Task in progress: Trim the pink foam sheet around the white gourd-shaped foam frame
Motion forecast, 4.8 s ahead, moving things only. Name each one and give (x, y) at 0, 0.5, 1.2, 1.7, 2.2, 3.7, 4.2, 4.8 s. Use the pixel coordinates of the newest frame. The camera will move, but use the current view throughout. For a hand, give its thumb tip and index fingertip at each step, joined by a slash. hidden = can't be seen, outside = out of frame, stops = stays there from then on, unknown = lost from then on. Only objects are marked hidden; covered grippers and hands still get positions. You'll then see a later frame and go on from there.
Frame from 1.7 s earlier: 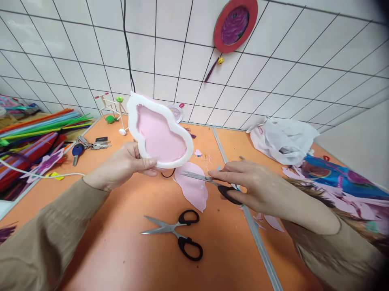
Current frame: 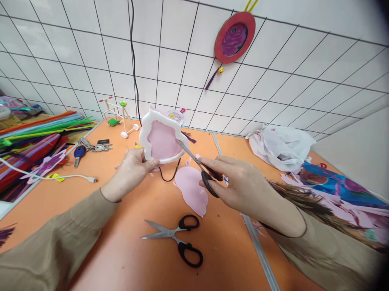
white gourd-shaped foam frame with pink backing: (162, 138) (163, 140) (162, 139) (164, 143) (168, 146) (168, 149) (174, 156) (175, 155)
black-handled scissors: (201, 166) (205, 171) (207, 172) (201, 168) (208, 177) (201, 177) (198, 182) (197, 185)
left hand: (164, 160)/(159, 163) (161, 158)/(157, 164) (161, 160)/(156, 163) (156, 158)/(152, 167) (159, 163)/(154, 170) (156, 161)/(153, 170) (162, 172)/(159, 177) (168, 174)/(168, 176)
right hand: (207, 175)/(200, 173) (211, 181)/(206, 184) (209, 183)/(207, 185) (208, 180)/(205, 181) (211, 192)/(198, 186) (208, 188)/(200, 181) (211, 190)/(207, 185) (210, 192)/(205, 188)

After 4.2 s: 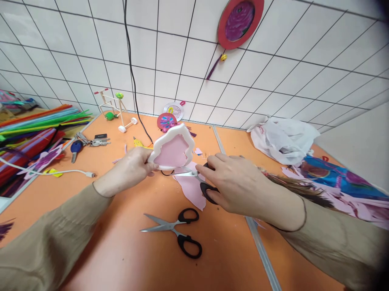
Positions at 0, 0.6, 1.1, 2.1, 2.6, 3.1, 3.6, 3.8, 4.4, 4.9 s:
white gourd-shaped foam frame with pink backing: (173, 150) (174, 149) (175, 149) (175, 149) (176, 149) (175, 147) (175, 147) (176, 148) (175, 147) (169, 139)
black-handled scissors: (198, 176) (197, 179) (202, 179) (201, 181) (202, 180) (202, 178) (203, 180) (203, 179) (203, 178) (222, 179)
left hand: (161, 166)/(158, 171) (167, 168)/(167, 171) (169, 170)/(167, 173) (168, 169)/(167, 173) (168, 170)/(166, 173) (169, 169)/(166, 173) (170, 170)/(166, 173) (171, 170)/(167, 173) (170, 171)/(168, 173) (167, 165)/(165, 165)
right hand: (211, 184)/(206, 179) (210, 186)/(205, 182) (214, 182)/(203, 181) (215, 184)/(208, 184) (216, 183)/(208, 183) (218, 179)/(208, 181) (216, 184)/(208, 183) (216, 183)/(208, 184) (217, 180)/(204, 180) (228, 185)/(224, 180)

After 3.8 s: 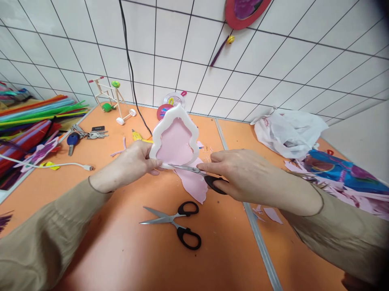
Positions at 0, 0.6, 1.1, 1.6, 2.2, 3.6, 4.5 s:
white gourd-shaped foam frame with pink backing: (175, 140) (175, 139) (168, 131) (168, 129) (176, 142) (161, 164) (169, 170)
black-handled scissors: (203, 173) (204, 171) (223, 173) (217, 177) (211, 183) stops
black-handled scissors: (173, 219) (173, 219) (173, 219) (173, 219) (167, 227) (213, 213) (213, 210)
left hand: (170, 164)/(166, 166) (169, 164)/(167, 166) (166, 158)/(164, 158) (169, 159)/(168, 158) (184, 186)/(177, 172) (160, 192)/(156, 192) (158, 193)/(155, 196)
right hand: (217, 176)/(209, 177) (218, 174)/(204, 173) (229, 179)/(225, 173) (226, 188)/(230, 190) (181, 238)/(169, 219) (218, 224)/(201, 203) (221, 220)/(203, 199)

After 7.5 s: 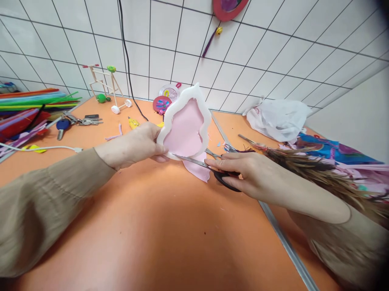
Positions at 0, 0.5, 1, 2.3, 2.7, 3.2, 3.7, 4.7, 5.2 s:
white gourd-shaped foam frame with pink backing: (185, 126) (185, 126) (188, 127) (188, 126) (188, 127) (187, 125) (186, 123) (188, 116) (191, 116)
left hand: (174, 157)/(174, 154) (171, 155)/(176, 152) (171, 157)/(179, 153) (173, 156)/(179, 152) (174, 157)/(179, 154) (175, 156)/(181, 151) (175, 156)/(179, 152) (177, 152)/(180, 148) unknown

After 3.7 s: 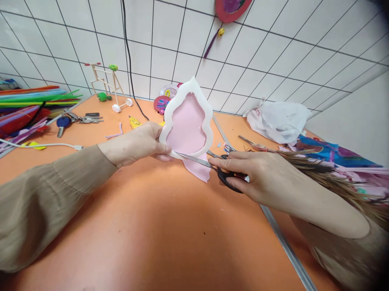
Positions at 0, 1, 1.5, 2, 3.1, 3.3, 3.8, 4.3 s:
white gourd-shaped foam frame with pink backing: (187, 122) (189, 116) (192, 116) (194, 116) (189, 112) stops

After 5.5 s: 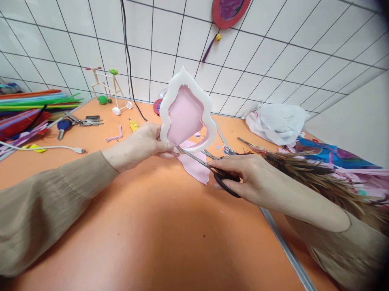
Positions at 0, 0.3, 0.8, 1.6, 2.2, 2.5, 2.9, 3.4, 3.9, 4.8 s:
white gourd-shaped foam frame with pink backing: (187, 113) (187, 113) (184, 111) (184, 116) (171, 111) (119, 59) (174, 106) (180, 108) (195, 121) (200, 129)
black-handled scissors: (210, 167) (210, 167) (215, 167) (246, 41) (235, 61) (183, 127) (169, 167) (177, 166) stops
left hand: (182, 151)/(181, 147) (181, 151)/(180, 146) (181, 147)/(178, 144) (190, 147)/(188, 142) (181, 135)/(178, 132) (152, 97)/(149, 87) (194, 130)/(186, 132) (198, 128)/(192, 136) (199, 147)/(191, 154) (202, 161)/(196, 160)
right hand: (220, 177)/(214, 184) (220, 176)/(215, 183) (223, 176)/(212, 178) (206, 112)/(207, 76) (206, 103)/(211, 95) (187, 153)/(181, 147) (172, 184)/(169, 183) (198, 158)/(191, 160) (227, 93)/(204, 84) (211, 102)/(208, 115)

